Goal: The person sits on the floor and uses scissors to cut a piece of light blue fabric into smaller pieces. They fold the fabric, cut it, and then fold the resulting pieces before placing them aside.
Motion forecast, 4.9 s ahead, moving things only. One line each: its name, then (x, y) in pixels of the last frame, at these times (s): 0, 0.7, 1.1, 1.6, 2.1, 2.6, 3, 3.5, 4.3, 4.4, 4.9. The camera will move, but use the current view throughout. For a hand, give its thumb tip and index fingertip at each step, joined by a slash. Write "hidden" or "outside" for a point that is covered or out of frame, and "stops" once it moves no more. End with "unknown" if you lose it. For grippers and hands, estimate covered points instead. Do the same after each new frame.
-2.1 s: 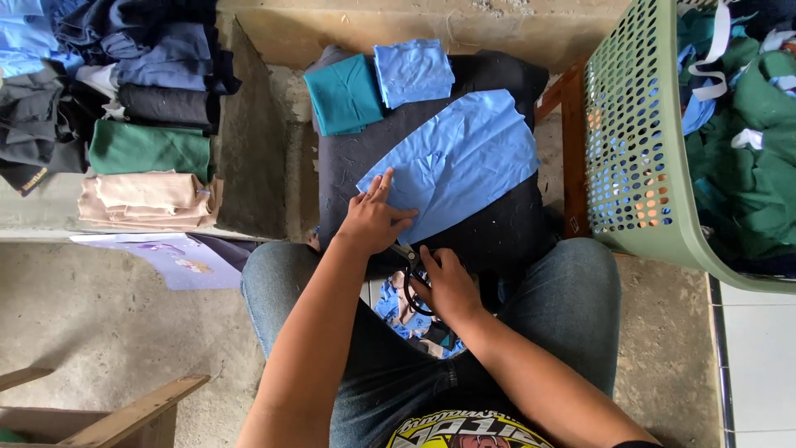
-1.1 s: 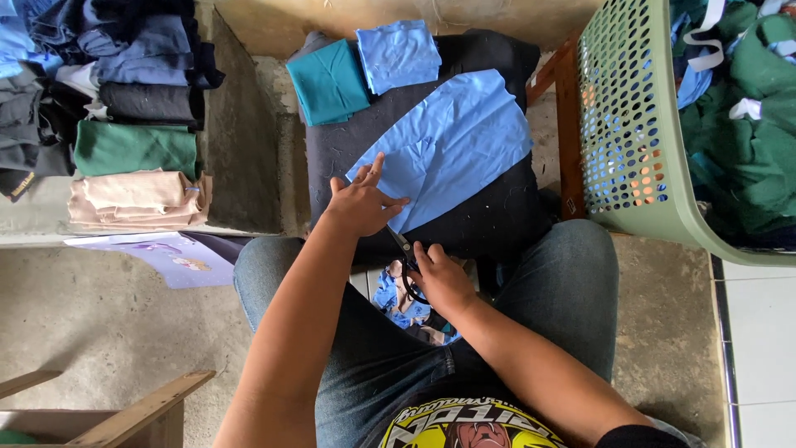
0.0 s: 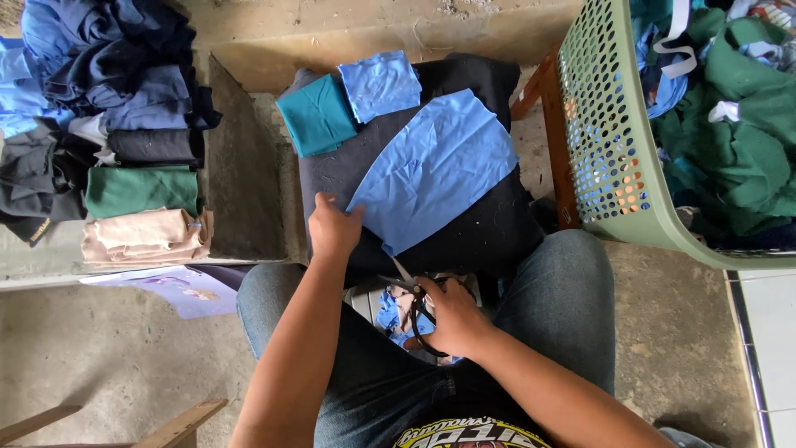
black-handled scissors: (414, 289) (428, 215) (391, 210) (431, 194) (463, 191) (468, 201) (482, 213) (461, 237) (446, 212) (447, 211) (451, 207)
large light blue fabric piece: (433, 169) (446, 166) (445, 172) (357, 236) (364, 233) (375, 221) (366, 212) (381, 228) (383, 215) stops
left hand: (360, 209)/(335, 203) (381, 226)/(377, 214) (395, 253)/(374, 223) (313, 228)/(309, 225) (374, 156)/(360, 112) (344, 247)/(313, 221) (413, 222)/(396, 222) (396, 185)/(391, 174) (389, 223)/(386, 214) (395, 213)/(381, 204) (396, 201)/(391, 183)
right hand: (408, 341)/(418, 277) (413, 234)/(419, 206) (386, 233)/(379, 203) (402, 223)/(410, 180) (432, 210)/(446, 190) (446, 222)/(475, 193) (465, 232)/(490, 194) (456, 266)/(465, 220) (443, 232)/(461, 203) (447, 231)/(462, 202) (452, 229)/(466, 198)

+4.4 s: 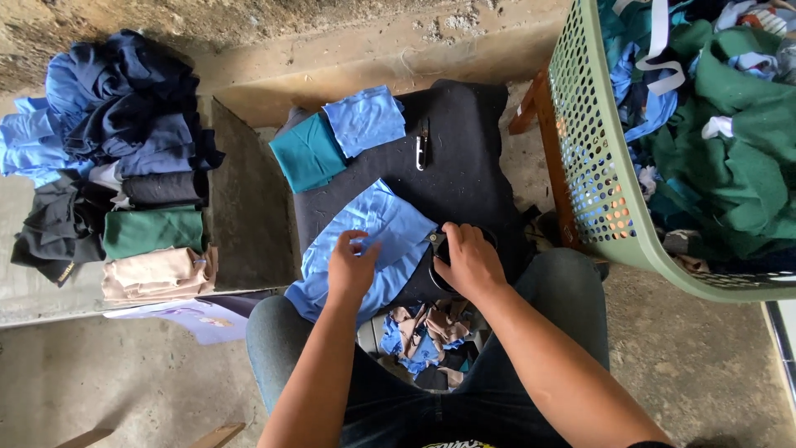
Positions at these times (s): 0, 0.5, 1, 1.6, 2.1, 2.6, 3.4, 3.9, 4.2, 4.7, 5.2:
black-handled scissors: (435, 239) (439, 235) (440, 232) (442, 230) (467, 255) (474, 245) (483, 236) (473, 245) (476, 243) (472, 241) (456, 233)
large light blue fabric piece: (371, 245) (365, 247) (366, 245) (370, 246) (357, 254) (360, 251) stops
left hand: (381, 245)/(368, 236) (383, 232)/(377, 215) (397, 214)/(375, 215) (390, 204)/(388, 184) (425, 251)/(417, 225) (424, 238)/(422, 227) (434, 238)/(424, 223) (418, 223)/(420, 221) (416, 249)/(421, 226) (426, 237)/(420, 225) (419, 224)/(415, 225)
right hand: (437, 259)/(449, 230) (441, 257)/(453, 226) (443, 253)/(453, 223) (442, 250)/(454, 221) (469, 280)/(482, 248) (475, 268)/(490, 239) (477, 257)/(499, 230) (469, 268)/(489, 240) (475, 266)/(493, 237) (471, 265)/(489, 235) (450, 254)/(471, 228)

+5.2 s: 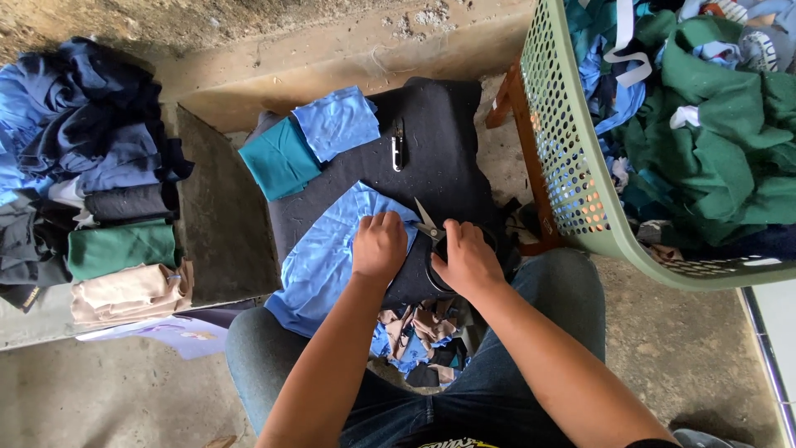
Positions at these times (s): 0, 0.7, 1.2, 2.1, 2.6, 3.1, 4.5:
black-handled scissors: (435, 234) (431, 224) (432, 222) (439, 222) (446, 218) (448, 221) (416, 209)
left hand: (398, 226)/(394, 228) (403, 227)/(368, 202) (403, 225)/(373, 198) (405, 227)/(374, 199) (401, 236)/(395, 226) (378, 220)/(378, 216) (394, 211)/(401, 216)
right hand: (431, 255)/(450, 227) (429, 247)/(446, 218) (433, 245)/(447, 216) (448, 236)/(450, 215) (453, 237)/(456, 210) (456, 242)/(460, 214) (421, 232)/(427, 202)

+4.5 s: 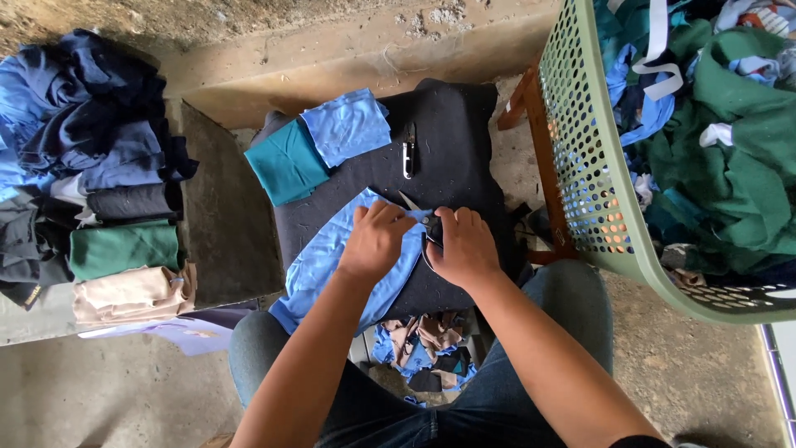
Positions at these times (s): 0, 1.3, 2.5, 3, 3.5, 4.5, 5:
black-handled scissors: (427, 220) (427, 218) (438, 211) (450, 209) (448, 211) (428, 216) (425, 215)
left hand: (405, 222)/(412, 228) (414, 237)/(380, 205) (417, 240)/(383, 206) (396, 235)/(379, 215) (390, 245)/(390, 240) (384, 245)/(382, 243) (386, 247)/(382, 244)
right hand: (432, 244)/(439, 213) (430, 240)/(438, 213) (444, 225)/(445, 204) (454, 229)/(461, 199) (457, 230)/(456, 197) (446, 217)/(432, 206) (444, 215)/(430, 206)

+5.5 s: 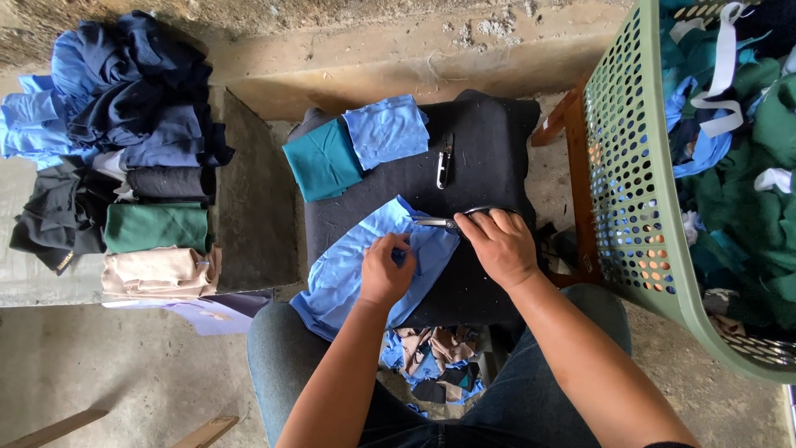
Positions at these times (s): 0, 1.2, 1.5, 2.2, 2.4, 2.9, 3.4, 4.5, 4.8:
black-handled scissors: (450, 223) (447, 222) (446, 222) (447, 224) (448, 223) (480, 204) (471, 211) (472, 225) (472, 225)
large light blue fabric piece: (356, 264) (357, 265) (356, 265) (356, 265) (356, 264) (358, 265) (376, 261) stops
small light blue fabric piece: hidden hidden hidden hidden hidden hidden (418, 317) (432, 359) (428, 338)
left hand: (408, 254)/(405, 252) (411, 258)/(407, 255) (413, 256)/(408, 255) (413, 258)/(408, 256) (413, 257)/(408, 255) (409, 254)/(405, 253) (398, 309)/(396, 293) (404, 361)/(396, 325) (402, 346)/(394, 319)
right hand: (470, 226)/(456, 216) (466, 224)/(453, 213) (467, 224)/(454, 214) (467, 226)/(456, 215) (468, 225)/(455, 213) (489, 217)/(490, 195) (463, 240)/(466, 231) (449, 341)/(454, 315) (453, 332)/(461, 296)

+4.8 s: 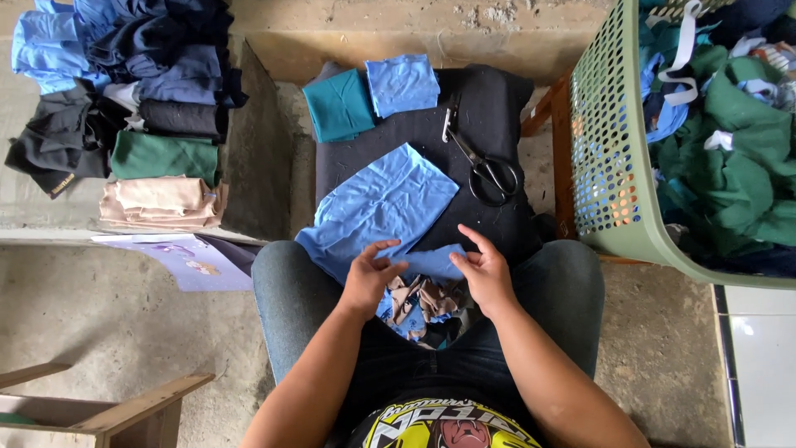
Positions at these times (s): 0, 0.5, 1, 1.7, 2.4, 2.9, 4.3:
small light blue fabric piece: (430, 263) (421, 267) (426, 269) (425, 280) (427, 294) stops
left hand: (407, 267)/(400, 245) (403, 263)/(401, 250) (404, 270)/(405, 259) (404, 267)/(406, 274) (412, 286)/(411, 278) (414, 287)/(411, 281) (418, 289)/(416, 286)
right hand: (453, 258)/(461, 227) (445, 267)/(442, 254) (443, 268)/(439, 258) (443, 274)/(443, 270) (437, 290)/(440, 274) (442, 290)/(443, 267) (434, 282)/(428, 267)

